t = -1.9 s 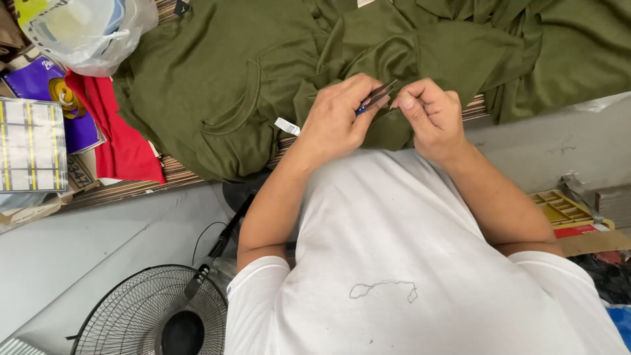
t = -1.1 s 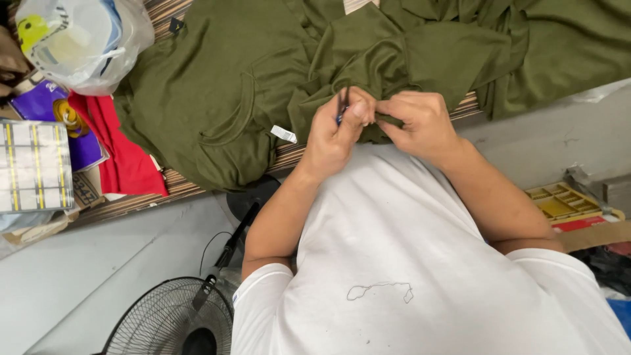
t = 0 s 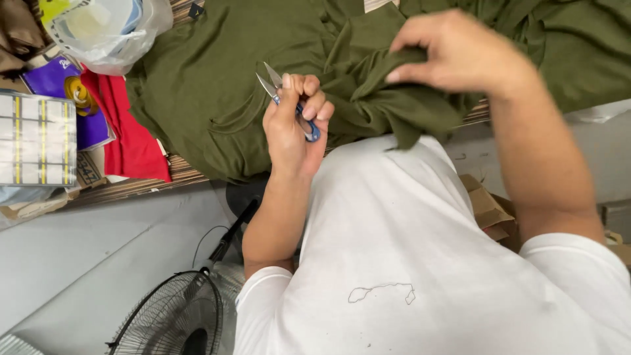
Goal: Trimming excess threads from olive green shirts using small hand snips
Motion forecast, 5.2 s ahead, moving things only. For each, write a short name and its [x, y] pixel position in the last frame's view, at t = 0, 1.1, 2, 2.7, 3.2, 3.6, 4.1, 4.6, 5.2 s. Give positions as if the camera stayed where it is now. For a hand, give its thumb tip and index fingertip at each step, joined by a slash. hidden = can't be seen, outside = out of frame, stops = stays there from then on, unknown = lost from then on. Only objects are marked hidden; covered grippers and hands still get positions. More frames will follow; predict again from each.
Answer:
small blue-handled thread snips: [285, 102] [246, 81] [289, 82] [289, 73] [328, 113] [320, 130] [301, 107] [316, 116] [301, 111]
olive green shirt: [414, 79] [407, 69] [399, 63] [403, 62] [395, 85] [401, 85] [396, 79] [401, 78] [400, 75]
left hand: [289, 77]/[297, 98] [259, 59]/[268, 82] [300, 75]/[308, 91] [296, 70]/[299, 84] [330, 120]/[315, 124] [340, 134]/[312, 143] [316, 85]/[314, 109] [336, 102]/[325, 126] [295, 85]/[312, 109]
right hand: [390, 81]/[394, 54] [415, 101]/[394, 101] [360, 66]/[364, 65] [354, 96]/[361, 96] [371, 112]/[381, 112] [385, 109]/[385, 109] [373, 128]/[379, 132] [389, 134]/[371, 119] [381, 119]/[388, 121]

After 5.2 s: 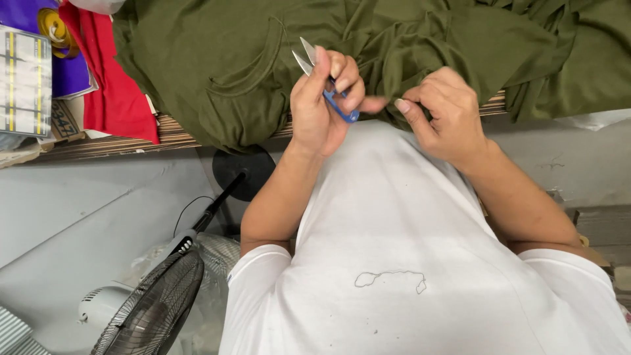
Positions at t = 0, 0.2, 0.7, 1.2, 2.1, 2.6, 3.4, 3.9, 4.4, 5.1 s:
small blue-handled thread snips: [321, 81] [315, 76] [354, 117] [282, 67] [315, 73] [355, 89] [358, 89] [369, 111] [313, 106] [339, 91]
olive green shirt: [429, 54] [431, 59] [432, 61] [429, 58] [427, 57] [427, 53] [428, 39] [433, 36] [434, 49] [400, 39]
left hand: [320, 49]/[333, 80] [335, 61]/[341, 84] [370, 123]/[364, 117] [305, 53]/[308, 61] [338, 79]/[340, 81] [379, 73]/[368, 66] [368, 78]/[357, 82] [394, 101]/[387, 109] [328, 95]/[337, 104] [316, 99]/[321, 91]
right hand: [402, 100]/[408, 104] [392, 114]/[400, 118] [402, 122]/[414, 114] [431, 95]/[436, 94] [415, 57]/[405, 67] [424, 43]/[409, 54] [399, 73]/[401, 71] [392, 90]/[389, 85] [394, 85]/[389, 85] [366, 87]/[376, 89]

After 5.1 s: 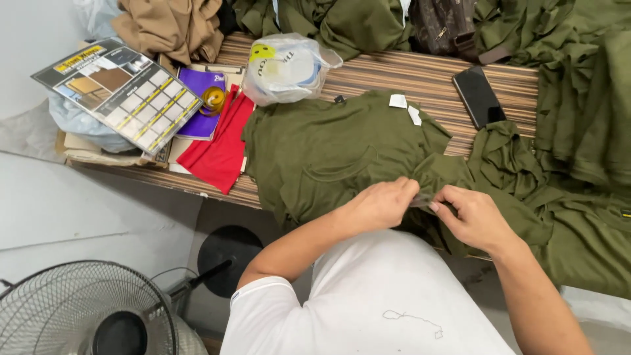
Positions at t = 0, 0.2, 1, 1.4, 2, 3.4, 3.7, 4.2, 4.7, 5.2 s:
small blue-handled thread snips: [418, 201] [416, 207] [386, 214] [362, 185] [340, 182] [377, 203] [407, 225] [400, 202] [404, 203] [413, 207]
olive green shirt: [468, 184] [464, 184] [460, 190] [460, 190] [458, 188] [470, 191] [479, 194] [488, 191] [481, 193] [469, 184]
left hand: [398, 202]/[405, 198] [423, 217]/[416, 203] [395, 216]/[406, 211] [377, 186]/[380, 199] [361, 178]/[368, 192] [410, 206]/[407, 212] [439, 226]/[434, 231] [426, 201]/[417, 206] [424, 203]/[415, 211] [432, 208]/[425, 210]
right hand: [436, 205]/[441, 210] [432, 215]/[436, 217] [428, 210]/[432, 206] [427, 206]/[424, 209] [444, 218]/[444, 224] [451, 211]/[446, 206] [502, 191]/[493, 180] [515, 212]/[494, 170] [623, 346]/[628, 320] [534, 207]/[507, 207]

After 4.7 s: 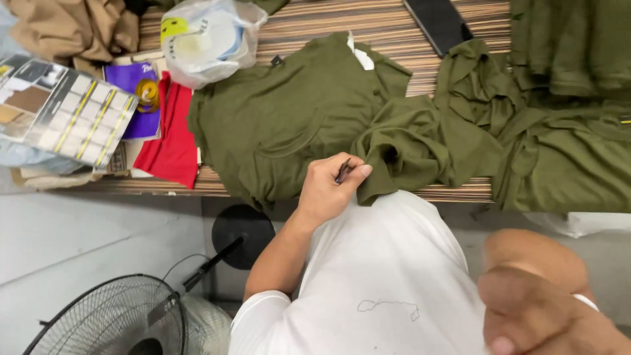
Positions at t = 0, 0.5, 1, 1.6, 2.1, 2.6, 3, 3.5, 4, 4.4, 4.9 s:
small blue-handled thread snips: [343, 173] [355, 175] [370, 181] [343, 160] [316, 164] [351, 169] [341, 161] [336, 154] [325, 147] [370, 184] [367, 195]
olive green shirt: [424, 143] [410, 136] [416, 131] [426, 130] [423, 132] [432, 135] [443, 138] [443, 135] [435, 136] [431, 136] [428, 136]
left hand: [365, 168]/[357, 178] [374, 172]/[369, 175] [387, 175]/[387, 165] [360, 149]/[363, 170] [335, 152]/[334, 173] [371, 157]/[364, 181] [340, 135]/[351, 156] [355, 133]/[353, 162] [347, 133]/[349, 151] [381, 183]/[378, 184] [374, 196]/[373, 196]
right hand: [555, 314]/[570, 277] [484, 148]/[459, 151] [394, 176]/[392, 176] [407, 163]/[394, 165] [455, 141]/[413, 133] [383, 172]/[379, 165] [383, 176]/[387, 167] [388, 171]/[391, 173] [392, 167]/[401, 175] [423, 164]/[421, 172] [451, 133]/[431, 133]

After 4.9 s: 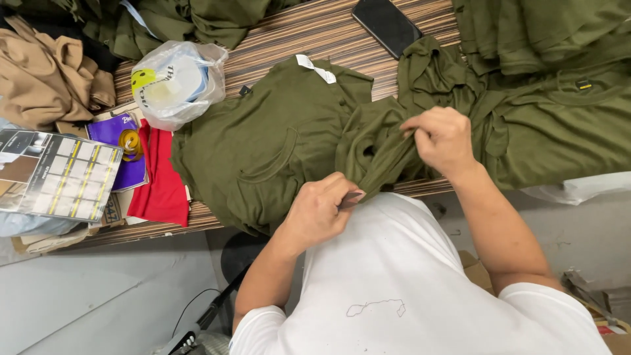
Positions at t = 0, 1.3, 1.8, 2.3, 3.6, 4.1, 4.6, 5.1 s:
small blue-handled thread snips: [350, 199] [335, 171] [346, 188] [301, 155] [307, 163] [293, 161] [345, 176] [340, 173]
olive green shirt: [399, 133] [390, 119] [395, 125] [394, 124] [402, 128] [392, 129] [394, 128] [399, 124]
left hand: [356, 199]/[355, 199] [348, 155]/[352, 160] [345, 184]/[344, 182] [324, 142]/[312, 159] [327, 152]/[315, 169] [303, 147]/[296, 162] [352, 176]/[336, 180] [337, 167]/[339, 168]
right hand: [423, 127]/[404, 130] [369, 173]/[375, 177] [381, 171]/[382, 175] [400, 144]/[408, 160] [355, 151]/[345, 146] [356, 154]/[360, 163] [390, 147]/[402, 156] [364, 166]/[365, 166]

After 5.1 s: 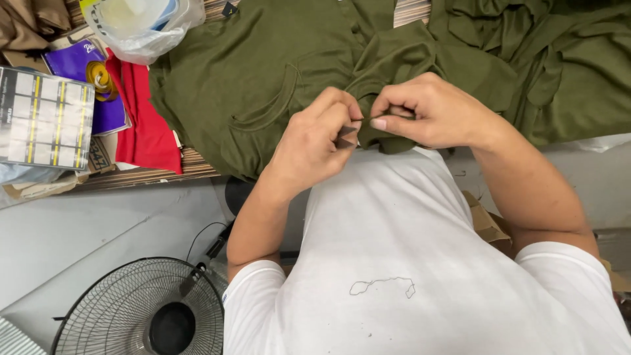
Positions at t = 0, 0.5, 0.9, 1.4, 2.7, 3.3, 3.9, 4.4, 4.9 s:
small blue-handled thread snips: [346, 136] [361, 137] [337, 136] [343, 102] [344, 86] [345, 91] [354, 99] [340, 106] [352, 111]
olive green shirt: [429, 71] [426, 72] [422, 69] [426, 66] [432, 70] [432, 71] [432, 74] [424, 78] [440, 77]
left hand: [343, 128]/[346, 131] [372, 132]/[344, 136] [350, 122]/[321, 138] [390, 121]/[342, 102] [371, 97]/[349, 99] [373, 100]/[352, 103] [376, 119]/[352, 113] [366, 125]/[341, 119] [375, 127]/[352, 127]
right hand: [376, 125]/[378, 123] [397, 120]/[397, 122] [416, 103]/[422, 99] [400, 97]/[386, 96] [407, 88]/[404, 90] [409, 95]/[402, 93] [397, 105]/[394, 94] [458, 76]/[443, 53] [435, 105]/[445, 58]

